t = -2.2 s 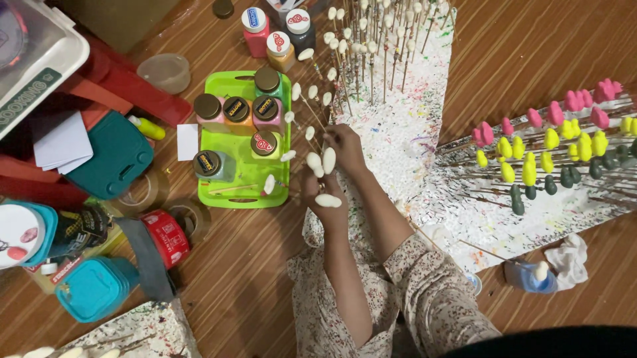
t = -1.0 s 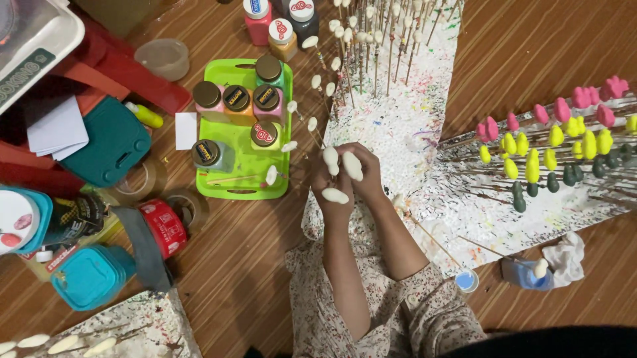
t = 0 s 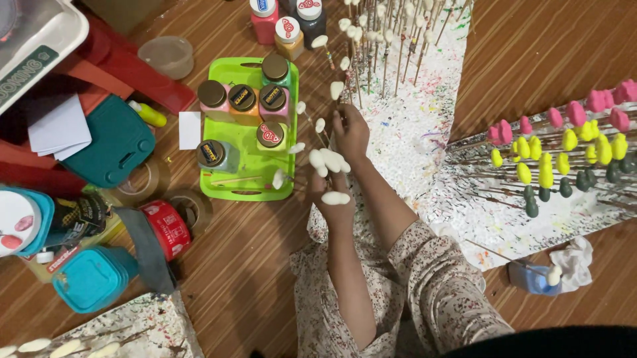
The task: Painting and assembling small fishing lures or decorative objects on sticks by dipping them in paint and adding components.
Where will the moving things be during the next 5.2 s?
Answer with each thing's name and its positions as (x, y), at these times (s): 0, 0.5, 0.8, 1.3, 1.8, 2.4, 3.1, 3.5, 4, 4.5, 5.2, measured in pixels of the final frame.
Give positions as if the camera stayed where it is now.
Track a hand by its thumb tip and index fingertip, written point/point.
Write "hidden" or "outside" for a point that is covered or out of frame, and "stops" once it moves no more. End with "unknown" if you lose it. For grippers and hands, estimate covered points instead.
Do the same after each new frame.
bunch of white lures on sticks: (329, 170) (334, 168) (344, 166) (343, 167) (340, 168) (339, 171) (348, 174) (349, 175) (346, 174) (354, 164) (397, 171)
white lure on a stick: (335, 91) (375, 159) (365, 154) (370, 163) (361, 171) (349, 177) (360, 177) (362, 177) (360, 176) hidden hidden
white lure on a stick: hidden hidden hidden hidden hidden hidden hidden hidden (392, 69) (400, 165) (411, 158)
left hand: (341, 162)/(335, 160) (351, 180)/(336, 161) (345, 162)/(349, 157) (342, 201)/(337, 151) (341, 198)/(338, 147) (346, 170)/(345, 155) (357, 172)/(351, 164) (351, 193)/(351, 159) (341, 205)/(343, 168) (368, 193)/(354, 162) (407, 172)/(405, 167)
right hand: (336, 112)/(336, 111) (351, 157)/(349, 154) (354, 164)/(354, 153) (356, 165)/(357, 156) (355, 168)/(351, 163) (366, 145)/(363, 146) (359, 113)/(361, 103) (357, 104)/(357, 99) (370, 102)/(364, 103) (381, 152)/(375, 151) (399, 170)/(393, 168)

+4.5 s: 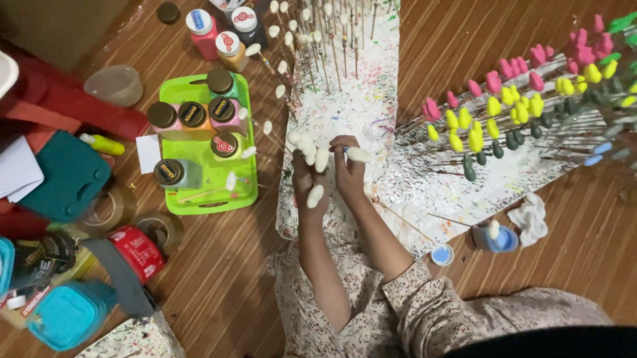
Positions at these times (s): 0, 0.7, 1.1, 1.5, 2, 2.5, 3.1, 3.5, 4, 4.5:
bunch of white lures on sticks: (311, 162) (353, 162) (330, 155) (303, 149) (302, 133) (305, 146) (305, 157) (312, 155) (319, 154) (320, 153)
white lure on a stick: hidden hidden hidden hidden hidden (306, 42) (339, 145) (344, 151) (342, 151) (347, 153)
white lure on a stick: hidden hidden hidden hidden hidden hidden (334, 71) (352, 139) (344, 139) (346, 132)
left hand: (328, 188)/(311, 160) (363, 161)/(360, 156) (343, 154)/(341, 154) (325, 147)/(319, 146) (325, 139)/(317, 133) (319, 144)/(311, 132) (316, 155)/(314, 139) (326, 149)/(322, 135) stops
right hand: (338, 144)/(332, 145) (360, 159)/(354, 159) (351, 159)/(344, 159) (337, 140)/(333, 138) (314, 98)/(313, 85) (314, 81)/(312, 80) (330, 93)/(323, 100) (334, 153)/(330, 149) (332, 157)/(332, 158) (326, 157)/(331, 165)

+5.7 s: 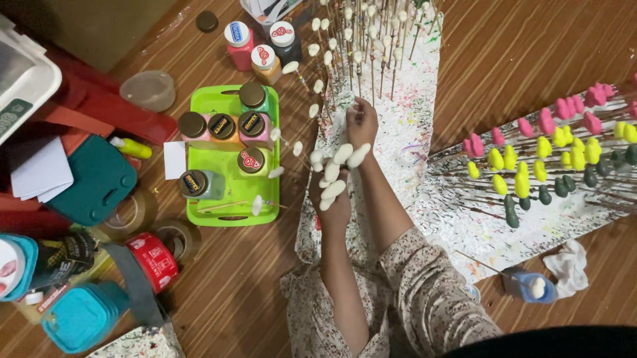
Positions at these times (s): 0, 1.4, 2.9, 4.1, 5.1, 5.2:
bunch of white lures on sticks: (336, 171) (326, 160) (336, 165) (348, 169) stops
white lure on a stick: (357, 57) (362, 78) (346, 146) hidden hidden hidden
white lure on a stick: hidden hidden hidden hidden (379, 57) (383, 77)
left hand: (347, 167)/(338, 172) (347, 158)/(343, 147) (340, 156)/(342, 161) (345, 166)/(353, 172) (329, 173)/(332, 170) (320, 185)/(327, 166)
right hand: (348, 110)/(356, 99) (356, 104)/(356, 98) (356, 148)/(353, 142) (372, 103)/(370, 96) (374, 104)/(370, 103) (375, 108)/(370, 107)

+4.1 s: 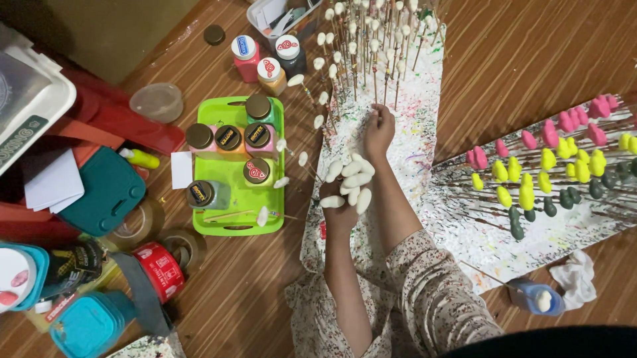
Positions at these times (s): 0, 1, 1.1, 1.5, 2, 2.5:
bunch of white lures on sticks: (350, 180) (349, 182) (348, 182) (340, 183) (338, 177) (338, 176)
white lure on a stick: hidden (381, 69) (384, 88) (376, 147) (373, 153) (369, 153)
left hand: (348, 177)/(355, 183) (332, 183)/(335, 181) (323, 196)/(330, 177) (330, 179)/(326, 182) (353, 177)/(352, 171) (353, 172)/(347, 186)
right hand: (374, 113)/(372, 107) (376, 115)/(372, 114) (377, 119)/(372, 118) (368, 137)/(362, 142) (365, 158)/(365, 154) (358, 159)/(358, 157)

